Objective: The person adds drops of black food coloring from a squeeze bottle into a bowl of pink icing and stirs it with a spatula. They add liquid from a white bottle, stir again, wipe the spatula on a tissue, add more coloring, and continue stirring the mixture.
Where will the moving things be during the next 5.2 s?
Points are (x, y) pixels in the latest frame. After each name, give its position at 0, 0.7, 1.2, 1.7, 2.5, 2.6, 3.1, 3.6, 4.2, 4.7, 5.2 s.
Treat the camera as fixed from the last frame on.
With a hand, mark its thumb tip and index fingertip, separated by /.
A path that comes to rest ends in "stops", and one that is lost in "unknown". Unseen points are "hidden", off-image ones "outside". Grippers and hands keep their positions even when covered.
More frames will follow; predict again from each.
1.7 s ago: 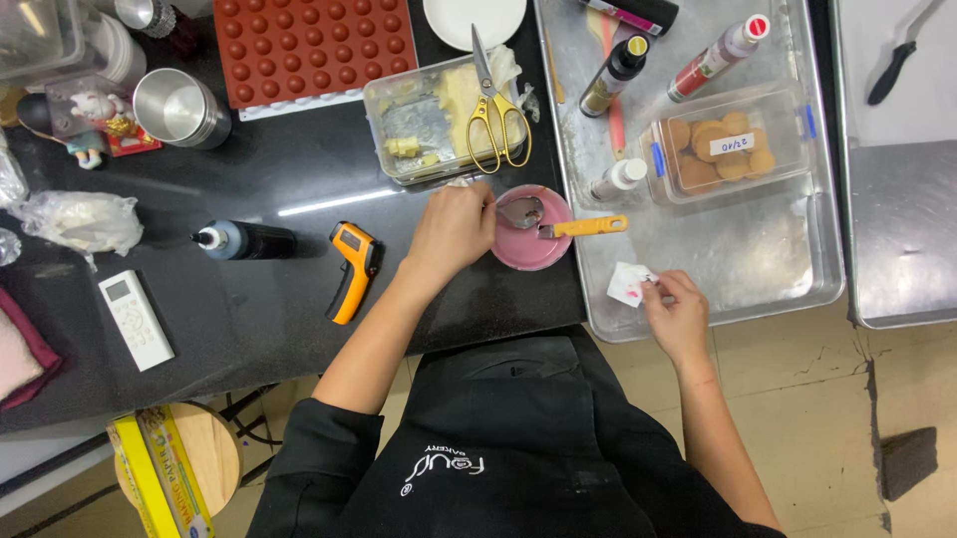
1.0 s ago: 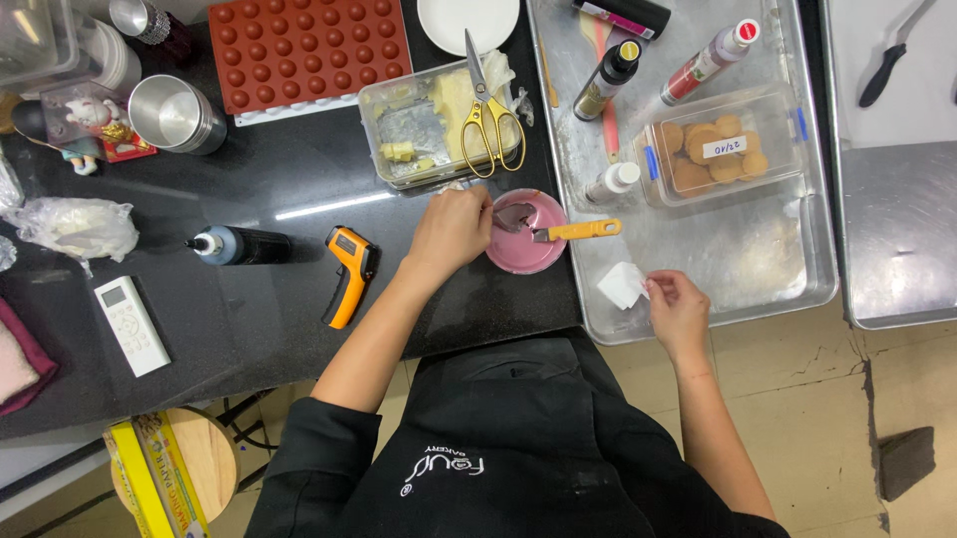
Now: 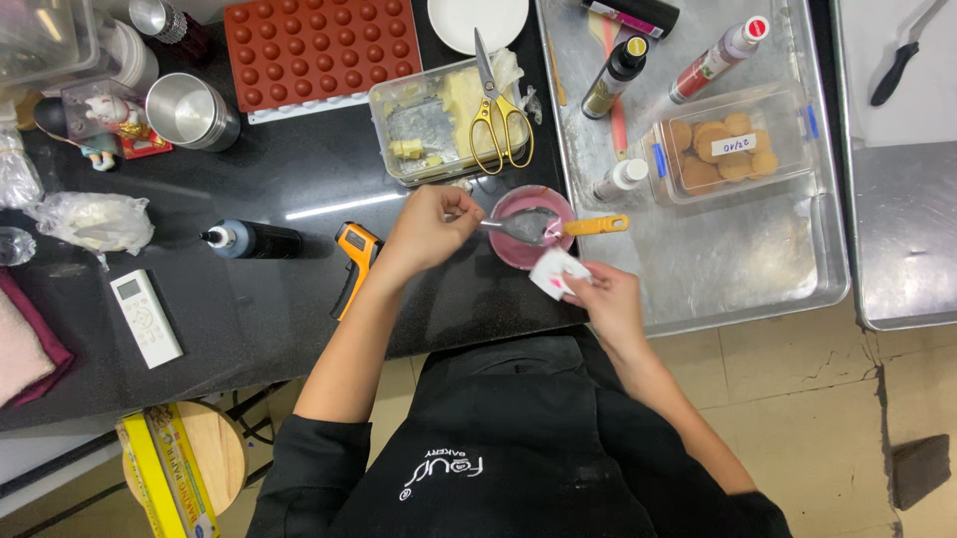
yellow-handled spatula: (585, 226) (585, 226) (585, 226) (576, 224) (554, 233) (549, 216) (538, 234) (563, 230) (545, 233) (560, 230) (573, 216)
metal spoon: (505, 224) (439, 272) (421, 270) (434, 268) (431, 267) (430, 266) (423, 270) stops
stained white tissue: (558, 273) (480, 272) (443, 264) (454, 258) stops
left hand: (477, 214)/(474, 217) (405, 269)/(404, 268) (397, 272)/(396, 273) (411, 278)/(408, 279) (411, 281)/(399, 273) (409, 280)/(397, 272) (557, 271)/(509, 191) (558, 262)/(514, 193) (561, 260)/(519, 190) stops
right hand: (568, 275)/(565, 263) (500, 260)/(491, 255) (481, 268)/(468, 248) (592, 214)/(593, 204) (554, 227)/(554, 218) (556, 220)/(553, 213) (549, 234)/(548, 224) (554, 233)/(561, 221) (554, 236)/(548, 226) (561, 226)/(556, 227) (575, 207)/(571, 204)

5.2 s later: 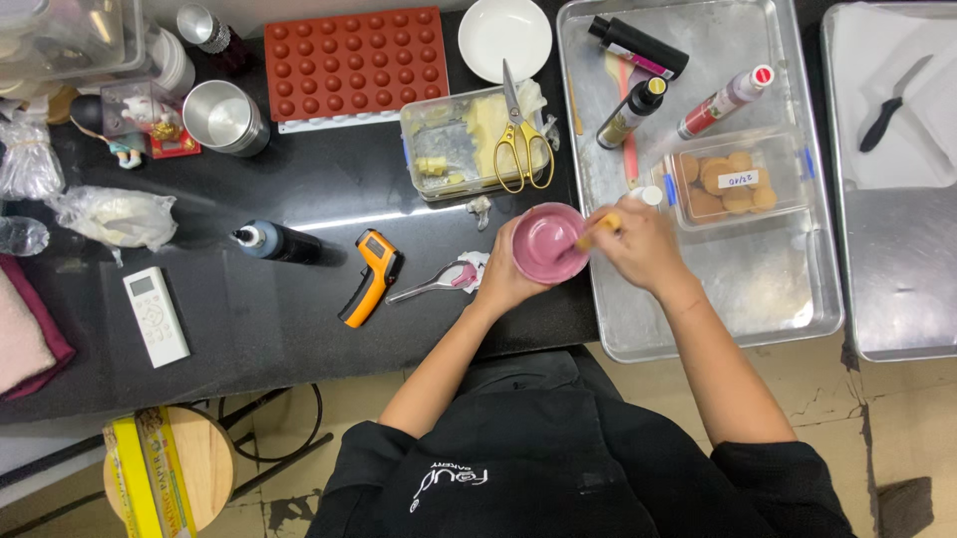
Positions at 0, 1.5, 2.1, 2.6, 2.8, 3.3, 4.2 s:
yellow-handled spatula: (592, 235) (577, 244) (564, 230) (571, 240) (572, 235) (582, 239) (571, 240)
right hand: (587, 230)/(582, 227) (568, 246)/(562, 246) (567, 238)/(560, 233) (568, 243)/(564, 235) (574, 240)/(567, 232) (576, 241)/(572, 239) (566, 244)/(560, 242)

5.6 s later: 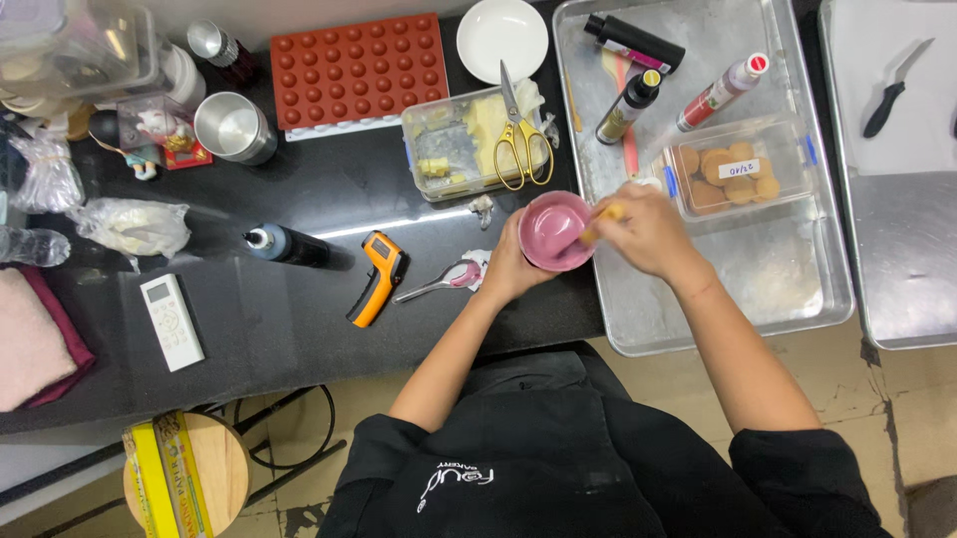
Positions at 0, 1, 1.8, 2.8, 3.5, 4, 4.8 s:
bowl of pink icing: (556, 232) (561, 232) (564, 233) (563, 231) (572, 234) (575, 233) (581, 231)
yellow-handled spatula: (594, 229) (618, 224) (621, 242) (591, 223) (587, 226) (587, 241) (692, 225)
left hand: (568, 270)/(530, 201) (566, 271)/(540, 201) (571, 274)/(539, 198) (568, 270)/(534, 200) (578, 271)/(553, 201) stops
right hand: (590, 222)/(586, 217) (626, 216)/(618, 213) (632, 231)/(626, 226) (588, 230)/(588, 224) (591, 228)/(586, 225) (582, 237)/(582, 235) (754, 210)/(743, 203)

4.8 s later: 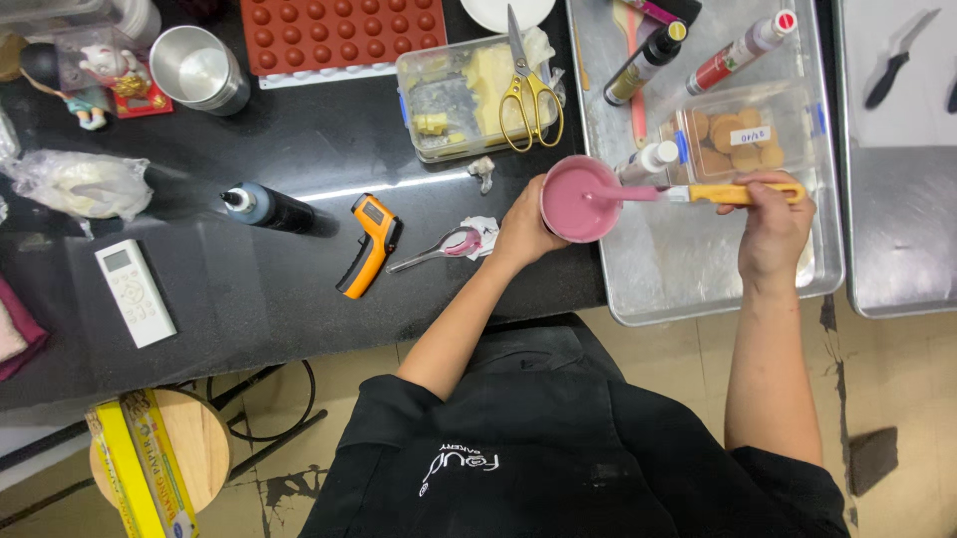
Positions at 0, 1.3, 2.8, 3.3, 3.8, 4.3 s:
yellow-handled spatula: (695, 194) (635, 182) (709, 182) (627, 199) (633, 205) (642, 199)
right hand: (760, 179)/(749, 172) (634, 183)/(630, 179) (757, 176)/(746, 170) (639, 204)/(639, 196) (638, 196)/(634, 188) (662, 187)/(653, 182)

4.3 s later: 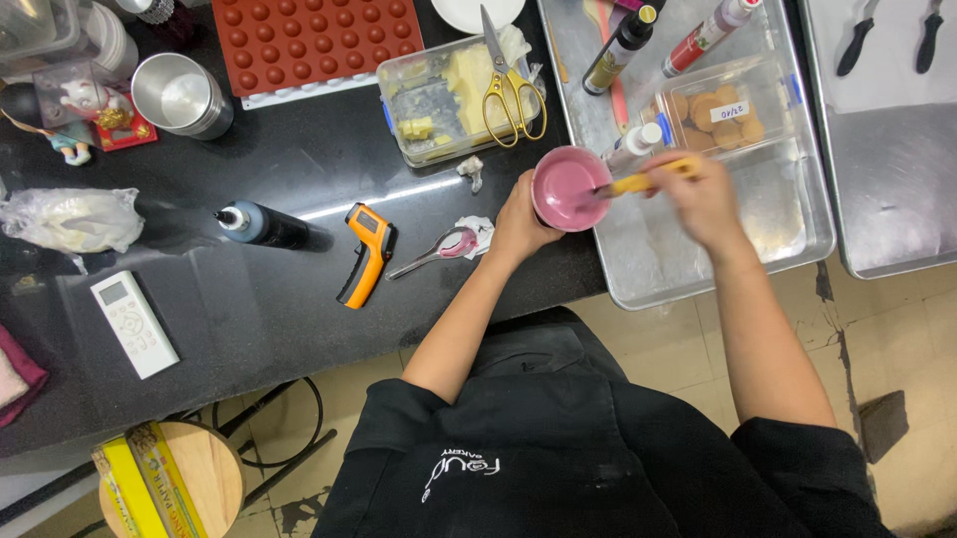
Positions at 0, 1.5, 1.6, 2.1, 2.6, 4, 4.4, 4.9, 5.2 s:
yellow-handled spatula: (631, 184) (662, 228) (681, 232) (640, 201) (672, 201) (675, 213) (670, 236) (659, 196) (602, 158)
left hand: (570, 228)/(547, 163) (557, 231)/(535, 166) (559, 231)/(536, 165) (559, 231)/(537, 167) (561, 231)/(537, 167) (558, 234)/(538, 168) (555, 233)/(537, 167) (560, 234)/(535, 167) (544, 240)/(516, 176)
right hand: (650, 170)/(640, 166) (686, 234)/(679, 220) (707, 238)/(700, 225) (645, 184)/(637, 193) (723, 185)/(692, 196) (713, 216)/(701, 212) (698, 247)/(690, 239) (669, 201)/(668, 195) (591, 155)/(589, 155)

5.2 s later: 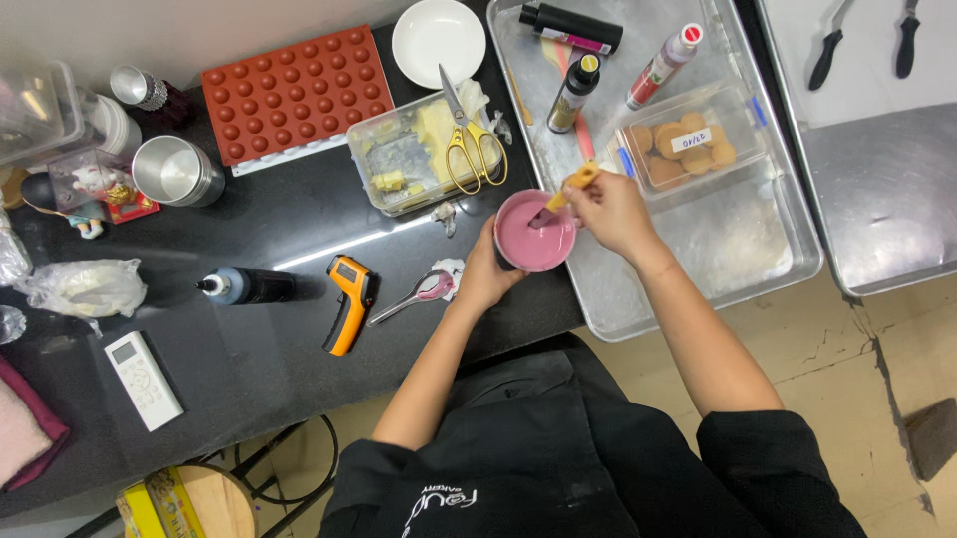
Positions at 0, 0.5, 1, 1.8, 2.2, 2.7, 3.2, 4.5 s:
small white bottle: (594, 185) (594, 190) (599, 219) (585, 230) (586, 231) (588, 231) (587, 234) (617, 208)
left hand: (531, 271)/(498, 211) (501, 271)/(499, 261) (576, 221)/(585, 183) (508, 238)/(535, 216) (508, 241)/(536, 219) (513, 241)/(539, 218) (518, 240)/(536, 217) (551, 283)/(473, 230)
right hand: (565, 189)/(564, 188) (569, 206)/(594, 162) (593, 246)/(593, 210) (608, 250)/(594, 211) (607, 248)/(592, 213) (609, 248)/(593, 211) (603, 254)/(593, 216) (607, 255)/(629, 245)

